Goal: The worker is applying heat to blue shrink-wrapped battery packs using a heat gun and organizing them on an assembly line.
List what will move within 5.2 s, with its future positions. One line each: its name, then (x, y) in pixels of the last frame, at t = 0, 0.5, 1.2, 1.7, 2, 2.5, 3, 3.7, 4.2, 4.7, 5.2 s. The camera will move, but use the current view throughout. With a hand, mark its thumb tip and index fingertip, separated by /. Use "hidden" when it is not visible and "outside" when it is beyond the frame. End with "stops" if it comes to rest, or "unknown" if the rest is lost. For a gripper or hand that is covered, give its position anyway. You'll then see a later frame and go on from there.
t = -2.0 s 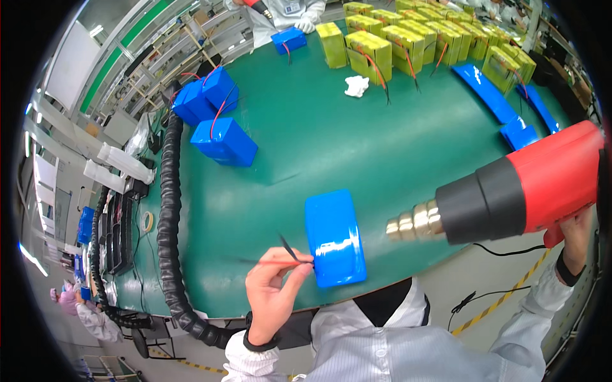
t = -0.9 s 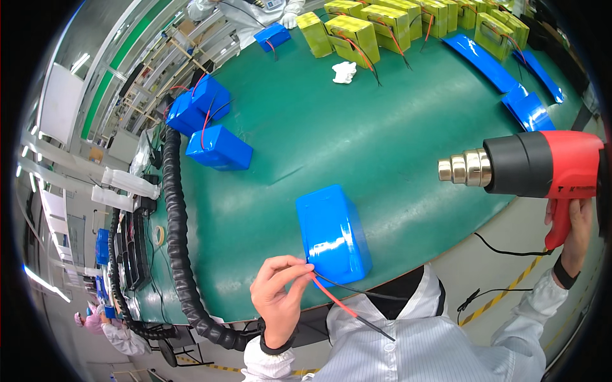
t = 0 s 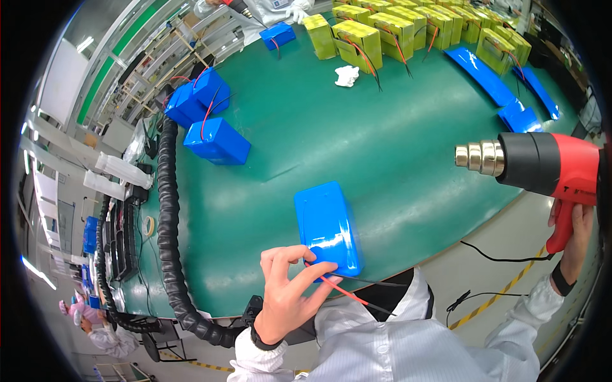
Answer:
blue shrink-wrapped battery pack with red and black wires: (327, 230) (324, 233) (321, 234) (324, 236) (333, 220) (334, 217) (334, 214) (330, 232) (329, 231) (333, 231) (335, 233)
red and black heat gun: (559, 166) (539, 235) (533, 235) (518, 244) (572, 157) (490, 157) (421, 121) (413, 123) (410, 129) (421, 122) (435, 131)
left hand: (327, 279)/(328, 264) (289, 240)/(293, 258) (296, 240)/(308, 245) (313, 250)/(316, 251) (355, 262)/(319, 234) unknown
right hand: (580, 200)/(567, 189) (587, 230)/(584, 212) (597, 236)/(597, 212) (591, 245)/(592, 219) (588, 214)/(579, 198) (526, 188)/(497, 191) (448, 142)/(430, 158) (426, 143)/(423, 167) (423, 159)/(420, 168) (436, 125)/(428, 161) (447, 138)/(434, 165)

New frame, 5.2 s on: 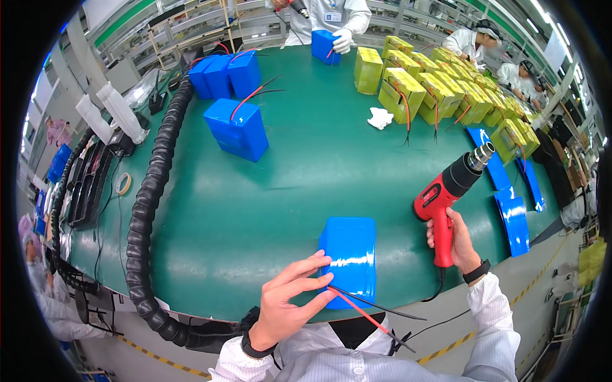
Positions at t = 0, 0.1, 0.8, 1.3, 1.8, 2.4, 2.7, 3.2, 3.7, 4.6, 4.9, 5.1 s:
blue shrink-wrapped battery pack with red and black wires: (348, 263) (348, 263) (347, 262) (348, 262) (347, 260) (347, 260) (346, 263) (365, 255) (364, 250) (363, 246) (372, 252) (371, 249)
left hand: (332, 293)/(333, 278) (330, 292)/(333, 278) (319, 290)/(329, 267) (323, 290)/(333, 268) (331, 293)/(331, 281) (326, 290)/(329, 276) (323, 282)/(332, 257) (345, 274)/(366, 244) (360, 274)/(362, 257) (354, 272)/(359, 241) (371, 277)/(377, 244) (370, 275)/(374, 239)
right hand: (451, 205)/(432, 224) (451, 206)/(431, 224) (440, 262)/(436, 251) (338, 329)/(369, 264) (343, 295)/(351, 286) (333, 292)/(341, 282) (333, 304)/(355, 268) (368, 294)/(386, 248) (397, 260)/(410, 247) (384, 253)/(401, 241) (395, 260)/(402, 250) (413, 241)/(410, 249)

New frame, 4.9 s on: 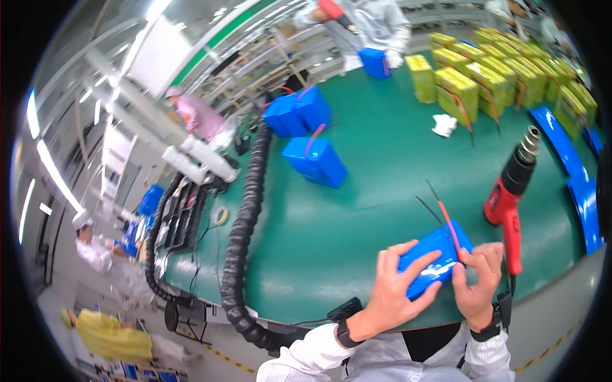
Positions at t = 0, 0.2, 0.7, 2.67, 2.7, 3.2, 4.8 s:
blue shrink-wrapped battery pack with red and black wires: (434, 260) (434, 257) (433, 261) (419, 264) (419, 264) (409, 263) (378, 231)
left hand: (434, 284)/(436, 252) (433, 282)/(433, 247) (426, 282)/(431, 236) (419, 291)/(424, 237) (419, 290)/(425, 237) (397, 293)/(409, 237) (377, 231)/(367, 201)
right hand: (457, 267)/(463, 256) (474, 246)/(474, 254) (449, 273)/(453, 232) (428, 276)/(440, 236) (428, 275)/(440, 236) (447, 277)/(447, 237) (385, 230)/(387, 201)

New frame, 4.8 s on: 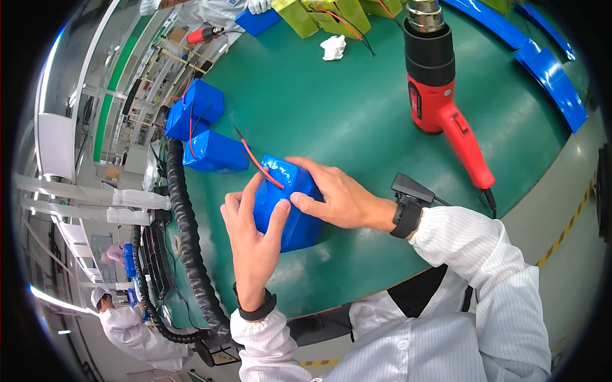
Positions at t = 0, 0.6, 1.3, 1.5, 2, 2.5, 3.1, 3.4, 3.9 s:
blue shrink-wrapped battery pack with red and black wires: (290, 203) (289, 204) (293, 206) (294, 206) (274, 201) (273, 198) (286, 202) (279, 205) (268, 216)
left hand: (286, 205)/(262, 176) (286, 203)/(266, 176) (299, 209)/(262, 169) (285, 206)/(257, 167) (235, 183)/(234, 168) (235, 179)/(232, 161) (277, 225)/(260, 180) (275, 239)/(221, 188) (252, 262)/(216, 233)
right hand: (294, 200)/(292, 163) (293, 199)/(296, 164) (305, 140)/(284, 164) (310, 137)/(289, 164) (299, 159)/(297, 177) (306, 175)/(292, 163) (319, 182)/(300, 171) (321, 186)/(309, 177) (319, 202)/(302, 192)

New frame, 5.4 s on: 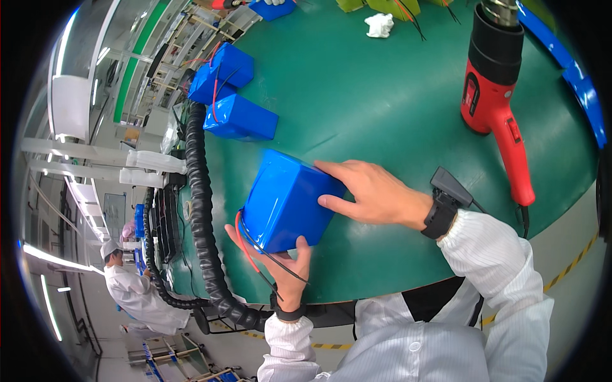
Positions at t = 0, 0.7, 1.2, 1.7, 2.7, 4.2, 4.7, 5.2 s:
blue shrink-wrapped battery pack with red and black wires: (290, 202) (265, 207) (259, 212) (261, 210) (297, 204) (259, 167) (240, 167) (240, 167)
left hand: (303, 236)/(232, 223) (270, 222)/(253, 205) (278, 223)/(255, 204) (269, 225)/(258, 197) (280, 183)/(283, 172) (267, 171)/(233, 159) (330, 178)/(292, 161) (390, 204)/(390, 177)
right hand: (327, 203)/(319, 164) (291, 190)/(306, 158) (290, 197)/(306, 156) (304, 155)/(310, 141) (296, 142)/(297, 146) (406, 185)/(399, 167) (433, 162)/(441, 127) (446, 173)/(454, 136)

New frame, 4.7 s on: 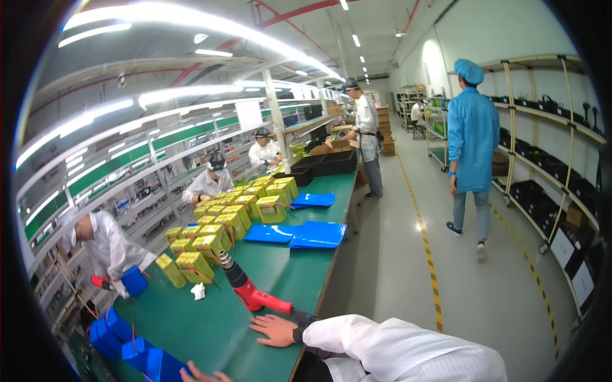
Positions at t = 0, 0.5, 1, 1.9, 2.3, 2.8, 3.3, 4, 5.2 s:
blue shrink-wrapped battery pack with red and black wires: (166, 368) (166, 368) (166, 368) outside outside outside outside outside hidden
left hand: (215, 372)/(190, 363) (255, 369)/(243, 358) (225, 379)/(212, 369) outside outside outside outside (238, 358)/(226, 350) (231, 355)/(221, 348)
right hand: (260, 341)/(251, 325) (267, 338)/(257, 322) (264, 323)/(263, 321) (263, 356)/(263, 357) (263, 359)/(263, 360) (264, 359)/(267, 361) (265, 355)/(268, 357) (286, 254)/(287, 248) (272, 302)/(276, 306)

